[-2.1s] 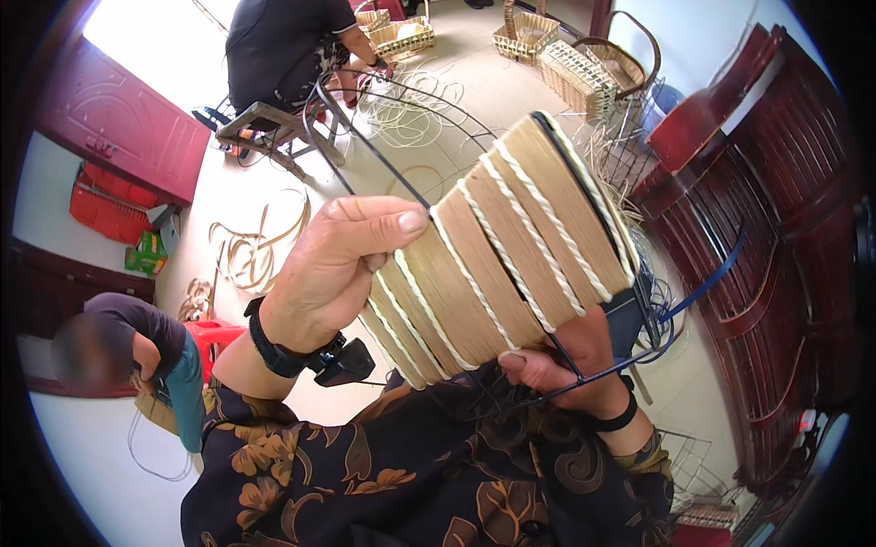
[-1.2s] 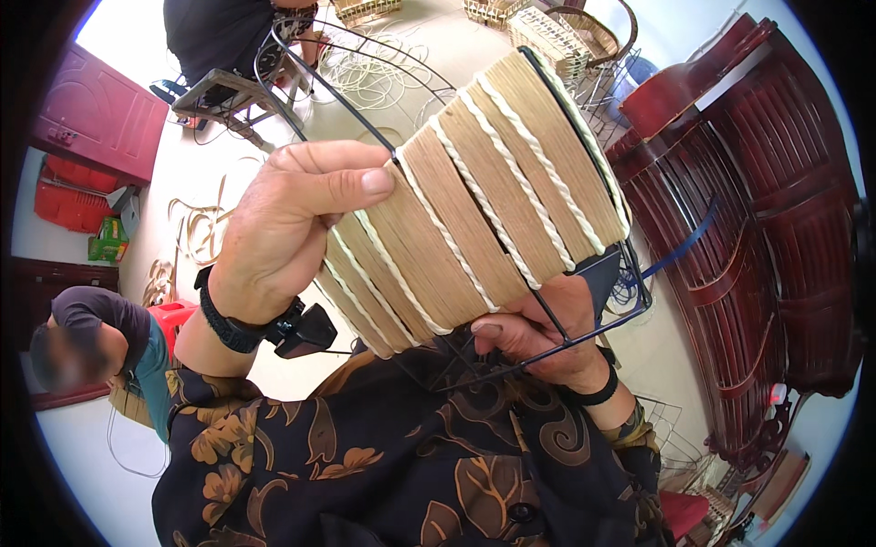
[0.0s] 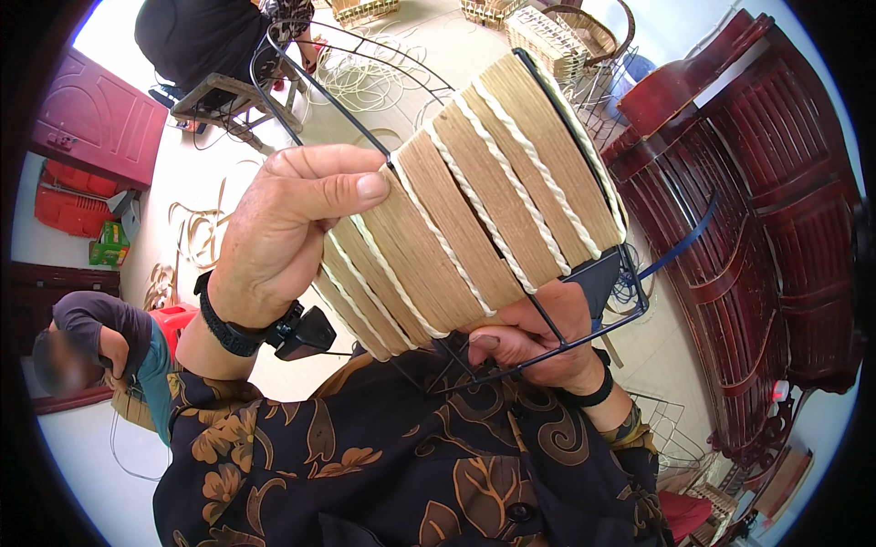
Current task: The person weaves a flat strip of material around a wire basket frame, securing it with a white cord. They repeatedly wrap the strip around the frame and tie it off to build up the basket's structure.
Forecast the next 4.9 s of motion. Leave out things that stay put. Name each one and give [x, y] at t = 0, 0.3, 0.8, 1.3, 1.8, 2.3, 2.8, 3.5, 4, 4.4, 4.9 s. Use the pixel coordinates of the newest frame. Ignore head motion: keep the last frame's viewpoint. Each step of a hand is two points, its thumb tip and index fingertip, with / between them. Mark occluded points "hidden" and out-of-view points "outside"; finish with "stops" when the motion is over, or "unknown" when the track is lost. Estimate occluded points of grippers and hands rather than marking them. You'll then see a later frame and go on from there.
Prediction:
partly woven basket: [469, 213] [472, 215] [475, 220] [479, 221] [474, 224] [474, 224] [473, 221] [389, 236] [349, 266] [330, 268] [333, 249]
tan flat weaving strip: hidden hidden hidden hidden hidden hidden hidden [372, 203] [321, 259] [310, 262] [324, 250]
left hand: [365, 183]/[386, 165] [373, 181]/[389, 165] [376, 185]/[388, 169] [367, 179]/[388, 168] [381, 196]/[405, 179] [380, 199]/[400, 186] [376, 199]/[396, 182] [350, 330]/[349, 319] [369, 369]/[361, 342] [362, 356]/[357, 334] [384, 352]/[370, 320]
right hand: [466, 345]/[465, 338] [466, 347]/[466, 343] [466, 361]/[476, 350] [468, 362]/[480, 350] [465, 366]/[480, 352] [466, 370]/[480, 353] [465, 366]/[485, 349] [436, 318]/[412, 289] [402, 275]/[397, 231] [502, 277]/[502, 284] [390, 305]/[391, 281]

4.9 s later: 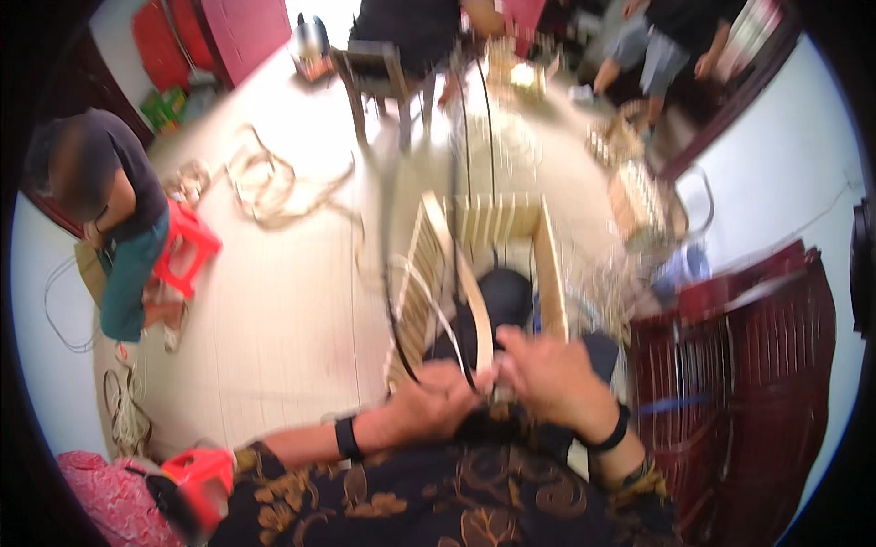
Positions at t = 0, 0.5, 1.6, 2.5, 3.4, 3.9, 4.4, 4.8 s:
partly woven basket: [479, 294] [463, 282] [565, 312] [595, 306] [583, 304] stops
tan flat weaving strip: [469, 290] [453, 250] [588, 309] [612, 314] [615, 294] stops
left hand: [475, 400]/[495, 371] [461, 383]/[475, 361] [529, 399]/[549, 393] [541, 387]/[572, 390] [543, 391]/[570, 383] [536, 388]/[556, 382] stops
right hand: [502, 364]/[511, 346] [473, 343]/[471, 296] [550, 372]/[557, 366] [563, 375]/[557, 375] [566, 372]/[559, 369] [561, 366]/[553, 368] stops

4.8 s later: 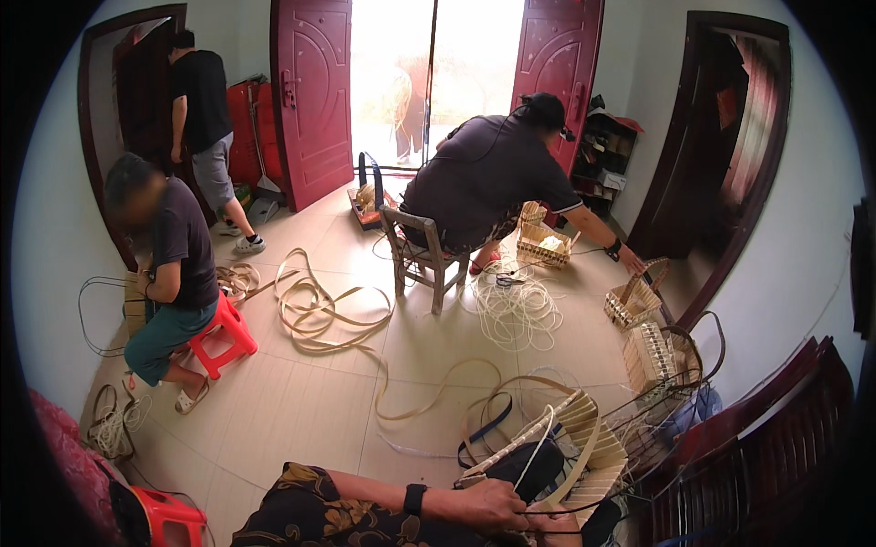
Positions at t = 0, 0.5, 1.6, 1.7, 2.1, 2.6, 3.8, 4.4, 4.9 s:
left hand: [508, 529]/[526, 524] [508, 530]/[524, 525] [507, 530]/[521, 527] [507, 530]/[520, 527] [504, 532]/[518, 528] [505, 530]/[519, 526] [475, 497]/[495, 498] [356, 299]/[334, 279] [325, 268]/[310, 270]
right hand: [529, 511]/[522, 513] [528, 513]/[521, 516] [523, 510]/[523, 518] [522, 510]/[521, 517] [520, 514]/[520, 515] [520, 513]/[519, 516] [513, 516]/[513, 523] stops

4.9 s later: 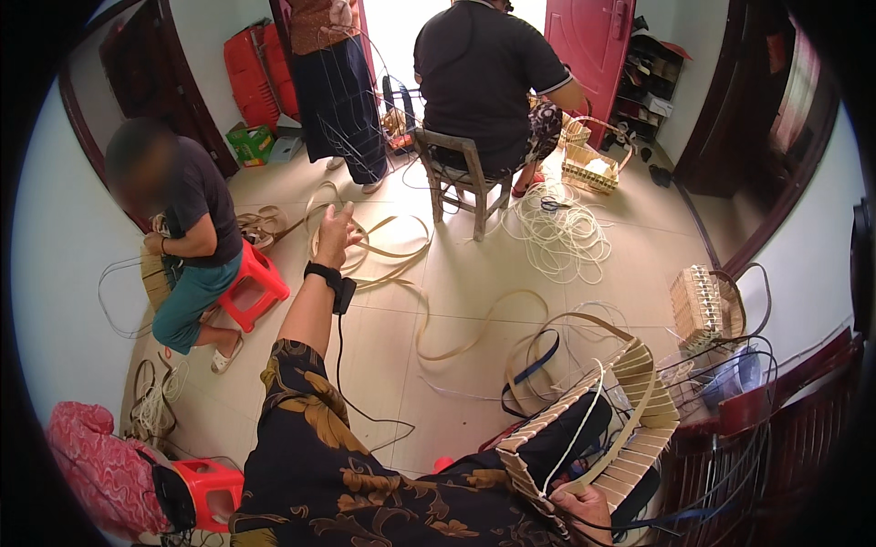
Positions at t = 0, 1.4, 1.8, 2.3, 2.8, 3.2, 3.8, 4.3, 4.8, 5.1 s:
partly woven basket: [591, 431] [592, 432] [592, 434] [596, 435] [595, 446] [596, 449] [603, 452] [606, 458] stops
bare black wire basket frame: [353, 126] [450, 252] [472, 277] [510, 294] [541, 313] [535, 314] [507, 338] [485, 360] [485, 355] [499, 362]
tan flat weaving strip: [637, 413] [633, 417] [636, 418] [637, 425] [613, 433] [626, 444] [639, 458] [624, 458] [620, 456] [625, 462]
left hand: [350, 203]/[334, 206] [392, 273]/[401, 262] [404, 328]/[414, 287] [421, 339]/[435, 293] [422, 328]/[437, 286] [442, 332]/[454, 298] [460, 361]/[465, 343] [438, 384]/[441, 371] [443, 369]/[443, 361] [473, 335]/[480, 339]
right hand: [556, 491]/[550, 496] [548, 501]/[547, 502] [550, 503]/[548, 505] [550, 502]/[544, 506] [529, 496]/[524, 499] [536, 508]/[527, 509] [540, 513]/[533, 513] [537, 507]/[530, 507] [534, 505]/[528, 507] [536, 513]/[530, 510]

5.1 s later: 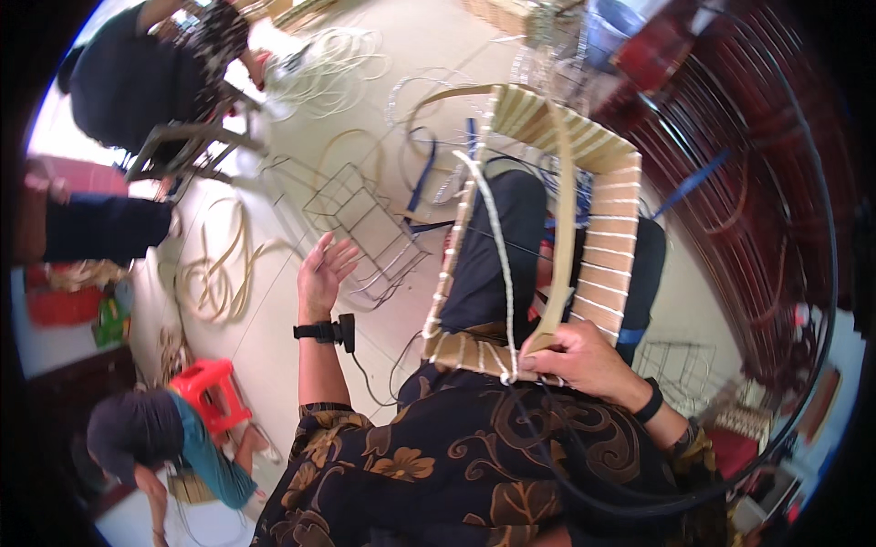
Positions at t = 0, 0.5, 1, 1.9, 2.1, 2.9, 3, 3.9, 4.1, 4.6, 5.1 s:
bare black wire basket frame: [363, 235] [363, 235] [357, 237] [373, 219] [372, 216] [355, 224] stops
tan flat weaving strip: [565, 219] [566, 198] [568, 195] [576, 199] [581, 195] [587, 196] [590, 197] [480, 89] [482, 87] [485, 85] [476, 82]
left hand: [317, 245]/[331, 234] [319, 264]/[325, 241] [315, 283]/[309, 263] [355, 261]/[350, 243] [345, 253]/[342, 236] [324, 267]/[290, 253] [365, 268]/[334, 242] [457, 234]/[447, 221] [462, 229]/[448, 214] [453, 235]/[445, 215] [451, 211]/[454, 214]
right hand: [522, 360]/[517, 355] [531, 359]/[527, 358] [542, 353]/[541, 351] [547, 349]/[545, 353] [547, 353]/[546, 355] [550, 358]/[552, 359] [551, 360]/[552, 360] [569, 375]/[568, 373] [566, 375]/[565, 373] [567, 382]/[568, 376] [563, 375]/[563, 373]

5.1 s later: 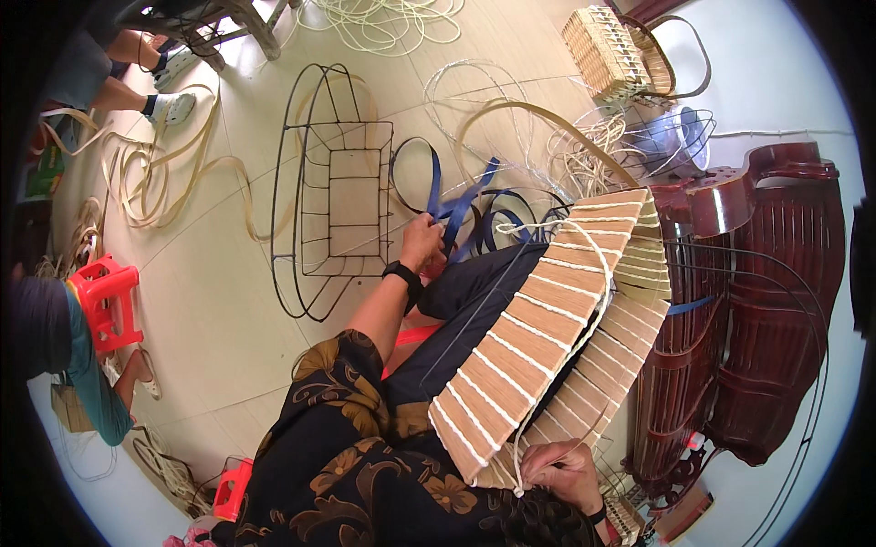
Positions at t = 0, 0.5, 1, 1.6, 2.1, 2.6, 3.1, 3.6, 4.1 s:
blue flat strip: [445, 205] [406, 199] [399, 205] [431, 228] [397, 218] [386, 200] stops
tan flat weaving strip: [582, 137] [649, 304] [646, 313] [647, 323] stops
left hand: [441, 224]/[442, 229] [388, 186]/[410, 171] [367, 189]/[407, 146] [435, 268]/[441, 247] [385, 274]/[360, 256] [383, 273]/[368, 257] [384, 283]/[375, 262] stops
right hand: [526, 477]/[524, 473] [527, 462]/[525, 461] [528, 456]/[526, 452] stops

